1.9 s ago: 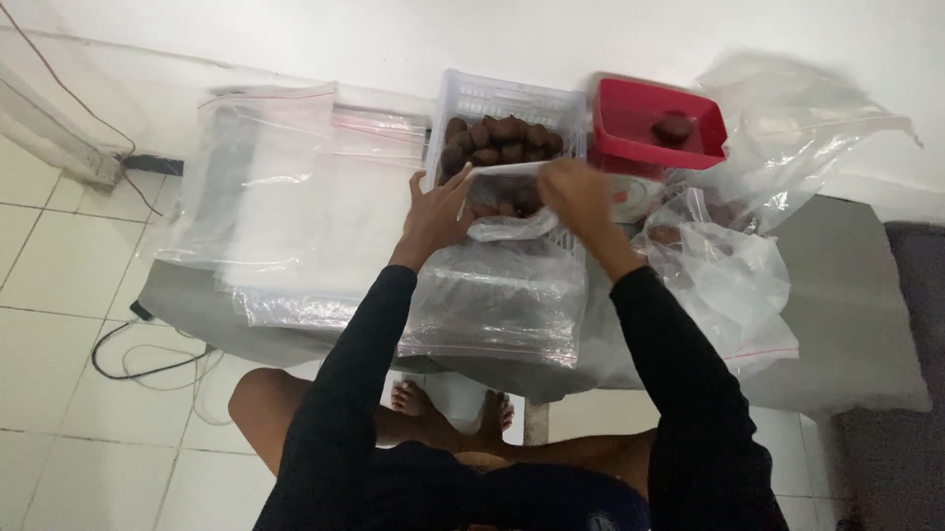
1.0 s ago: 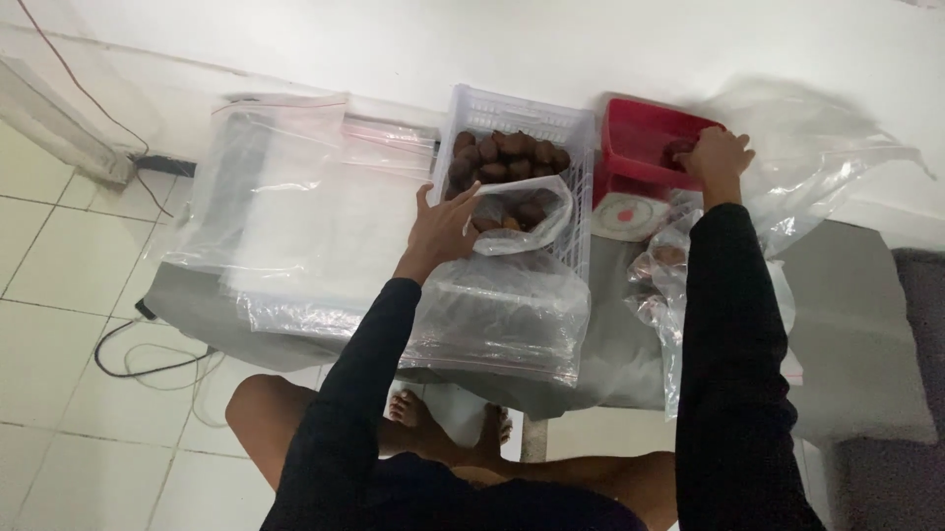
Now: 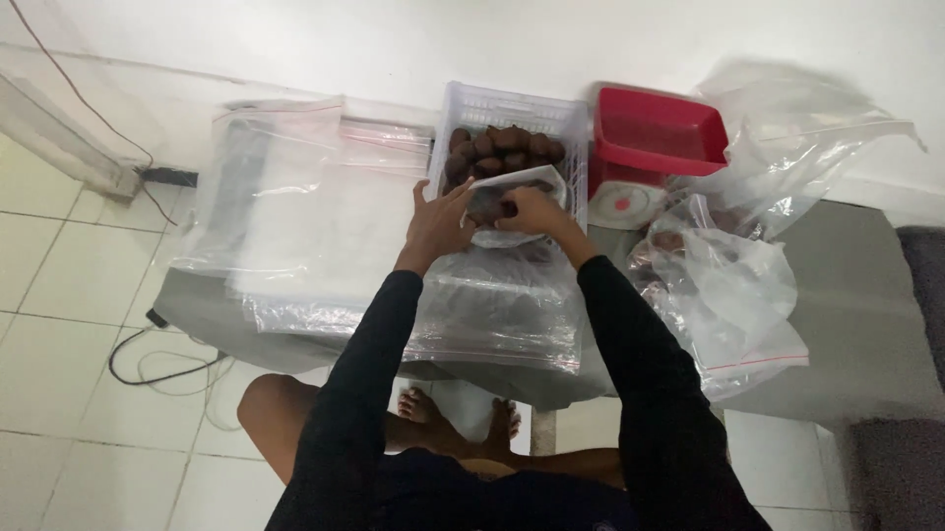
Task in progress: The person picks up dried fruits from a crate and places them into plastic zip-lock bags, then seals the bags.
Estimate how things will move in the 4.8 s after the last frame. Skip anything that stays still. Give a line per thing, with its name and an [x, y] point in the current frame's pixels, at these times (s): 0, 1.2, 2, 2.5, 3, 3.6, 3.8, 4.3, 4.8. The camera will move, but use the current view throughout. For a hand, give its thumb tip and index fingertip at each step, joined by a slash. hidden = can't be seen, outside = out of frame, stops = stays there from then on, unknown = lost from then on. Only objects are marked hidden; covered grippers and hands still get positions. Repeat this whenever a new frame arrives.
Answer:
left hand: [465, 222]/[475, 188] [460, 208]/[465, 187] [478, 194]/[462, 186] [473, 219]/[455, 216] [450, 198]/[441, 195] [434, 194]/[431, 189] [434, 195]/[431, 188] [447, 192]/[437, 185] [472, 181]/[457, 175]
right hand: [493, 224]/[499, 207] [559, 203]/[558, 182] [555, 213]/[568, 205] [555, 222]/[575, 228] [570, 210]/[583, 218] [587, 210]/[593, 204] [583, 213]/[591, 204] [573, 215]/[583, 211] [559, 201]/[565, 205]

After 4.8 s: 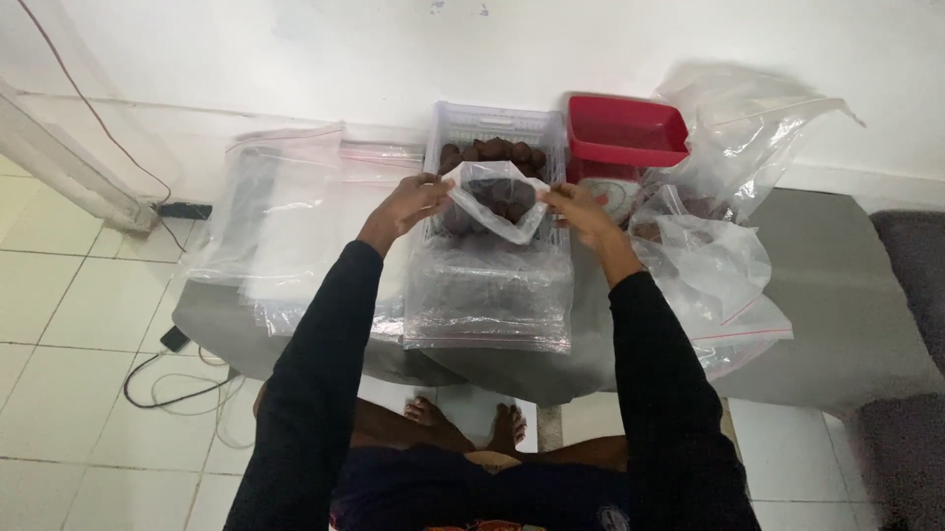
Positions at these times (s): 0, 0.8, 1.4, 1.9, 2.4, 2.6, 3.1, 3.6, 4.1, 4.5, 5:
left hand: [454, 179]/[443, 179] [442, 205]/[433, 193] [424, 193]/[418, 188] [431, 197]/[415, 199] [432, 219]/[434, 209] [429, 237]/[436, 221] [438, 202]/[434, 203] [430, 205]/[422, 198] [411, 194]/[408, 193] [414, 196]/[407, 193] [414, 177]/[420, 187]
right hand: [533, 194]/[540, 199] [555, 200]/[564, 192] [575, 198]/[580, 189] [545, 199]/[563, 204] [547, 190]/[555, 207] [554, 189]/[554, 203] [550, 197]/[556, 199] [557, 206]/[567, 201] [569, 202]/[574, 195] [566, 205]/[576, 196] [558, 182]/[564, 196]

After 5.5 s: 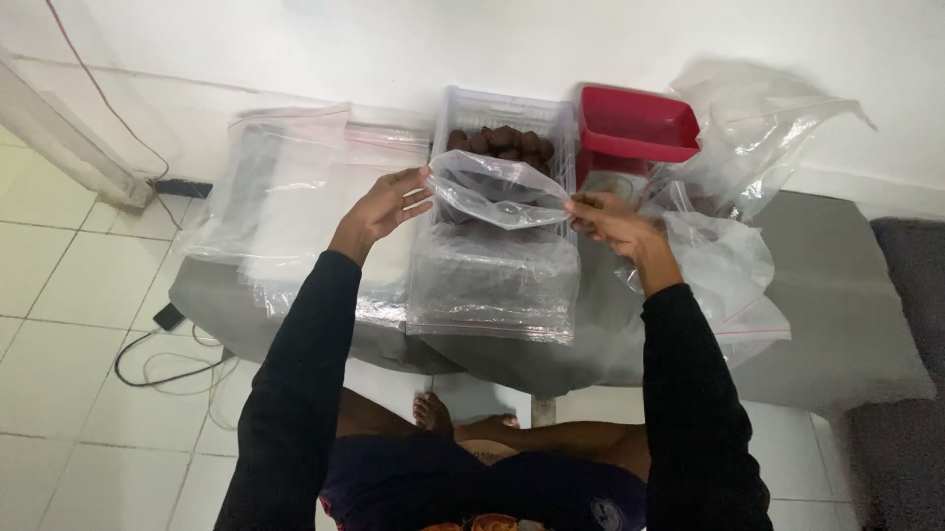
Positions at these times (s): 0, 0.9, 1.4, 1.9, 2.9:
clear plastic bag of fruit: [499, 195] [510, 207] [513, 205] [511, 214] [506, 206]
left hand: [436, 167]/[431, 172] [431, 189]/[433, 183] [428, 181]/[423, 175] [451, 197]/[435, 196] [438, 187]/[439, 186]
right hand: [561, 203]/[565, 206] [600, 205]/[606, 204] [596, 205]/[600, 197] [578, 203]/[587, 222] [572, 215]/[586, 219]

